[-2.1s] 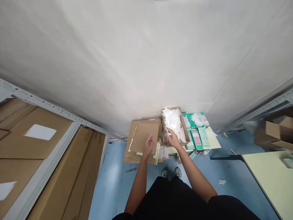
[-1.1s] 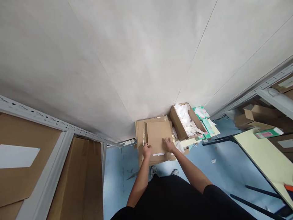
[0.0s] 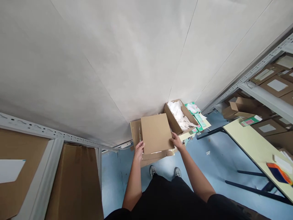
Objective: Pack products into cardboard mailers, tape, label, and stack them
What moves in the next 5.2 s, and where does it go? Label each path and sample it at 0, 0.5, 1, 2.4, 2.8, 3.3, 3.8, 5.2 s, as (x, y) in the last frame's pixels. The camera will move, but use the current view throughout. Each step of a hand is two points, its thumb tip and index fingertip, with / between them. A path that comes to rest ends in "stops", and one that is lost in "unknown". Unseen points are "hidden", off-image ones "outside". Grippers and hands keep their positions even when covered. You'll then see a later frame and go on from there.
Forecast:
small brown cardboard mailer box: (157, 133) (185, 132) (253, 144) (270, 130) (276, 131) (277, 131) (278, 130) (278, 127)
left hand: (145, 143)/(145, 141) (170, 142)/(166, 132) (227, 142)/(221, 132) (262, 133)/(263, 127) (272, 132)/(263, 124) (276, 124)/(268, 119) (270, 123)/(264, 117) (265, 129)/(262, 125)
right hand: (171, 140)/(170, 132) (200, 143)/(197, 133) (263, 165)/(258, 155) (259, 142)/(259, 140) (267, 143)/(267, 138) (277, 140)/(272, 141) (288, 139)/(277, 140) (288, 133)/(278, 135)

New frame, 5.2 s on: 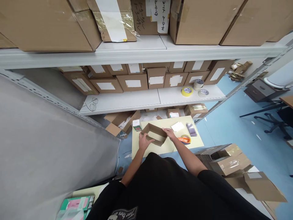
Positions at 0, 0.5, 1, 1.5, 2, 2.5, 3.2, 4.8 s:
left hand: (154, 139)/(148, 136) (153, 142)/(150, 141) (151, 142)/(149, 140) (149, 142)/(146, 134) (148, 142)/(148, 135) (147, 141)/(149, 137) (147, 139)/(147, 135) (147, 133)/(145, 134)
right hand: (163, 129)/(162, 132) (160, 130)/(161, 133) (168, 131)/(171, 128) (168, 135)/(168, 134) (164, 136)/(165, 134) (160, 139)/(164, 132) (159, 138)/(162, 134) (161, 137)/(161, 134)

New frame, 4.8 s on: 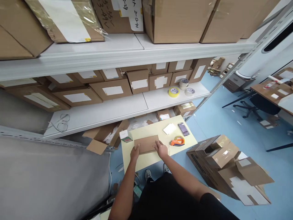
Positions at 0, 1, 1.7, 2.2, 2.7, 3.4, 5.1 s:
small brown cardboard mailer box: (146, 144) (151, 144) (152, 145) (152, 145) (152, 145) (153, 148) (153, 148)
orange and blue tape dispenser: (177, 141) (177, 141) (177, 141) (172, 142) (163, 143) (164, 142) (156, 143)
left hand: (138, 144)/(137, 145) (143, 144)/(142, 145) (145, 143)/(144, 145) (146, 143)/(144, 144) (146, 145)/(137, 146) (166, 148)/(164, 149) (138, 144)/(136, 149)
right hand: (154, 145)/(155, 142) (181, 146)/(179, 140) (176, 144)/(177, 142) (173, 148)/(171, 143) (165, 147)/(163, 144) (165, 147)/(163, 143) (157, 144)/(160, 144)

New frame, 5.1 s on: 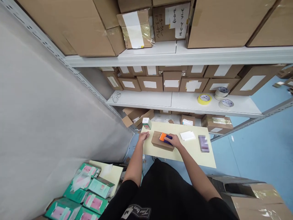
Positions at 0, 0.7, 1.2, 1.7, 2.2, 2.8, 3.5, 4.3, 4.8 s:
orange and blue tape dispenser: (165, 138) (165, 139) (164, 140) (164, 139) (165, 139) (180, 141) (188, 141) stops
left hand: (151, 131)/(148, 134) (151, 133)/(149, 135) (153, 134)/(152, 136) (153, 137)/(151, 134) (156, 143)/(157, 132) (155, 143)/(157, 130) (155, 142)/(157, 131) (160, 145)/(164, 136) (161, 146)/(167, 135)
right hand: (164, 138)/(168, 140) (163, 139)/(167, 141) (163, 139)/(166, 141) (163, 139)/(166, 141) (164, 139)/(170, 142) (178, 139)/(186, 143) (185, 141)/(193, 141) stops

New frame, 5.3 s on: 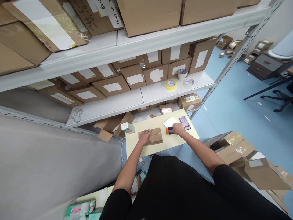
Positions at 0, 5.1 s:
orange and blue tape dispenser: (170, 131) (179, 137)
left hand: (151, 143)/(152, 131) (150, 142)/(144, 135)
right hand: (168, 131)/(174, 129) (162, 138)/(162, 130)

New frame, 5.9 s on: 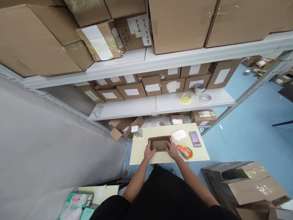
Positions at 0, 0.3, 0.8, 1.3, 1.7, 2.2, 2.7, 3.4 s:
small brown cardboard mailer box: (160, 144) (160, 148) (145, 172) outside outside outside outside outside
left hand: (155, 149)/(150, 141) (156, 153)/(151, 146) (142, 182)/(134, 176) outside outside outside outside outside
right hand: (167, 148)/(165, 142) (169, 151)/(166, 144) (155, 170)/(149, 163) outside outside outside outside outside

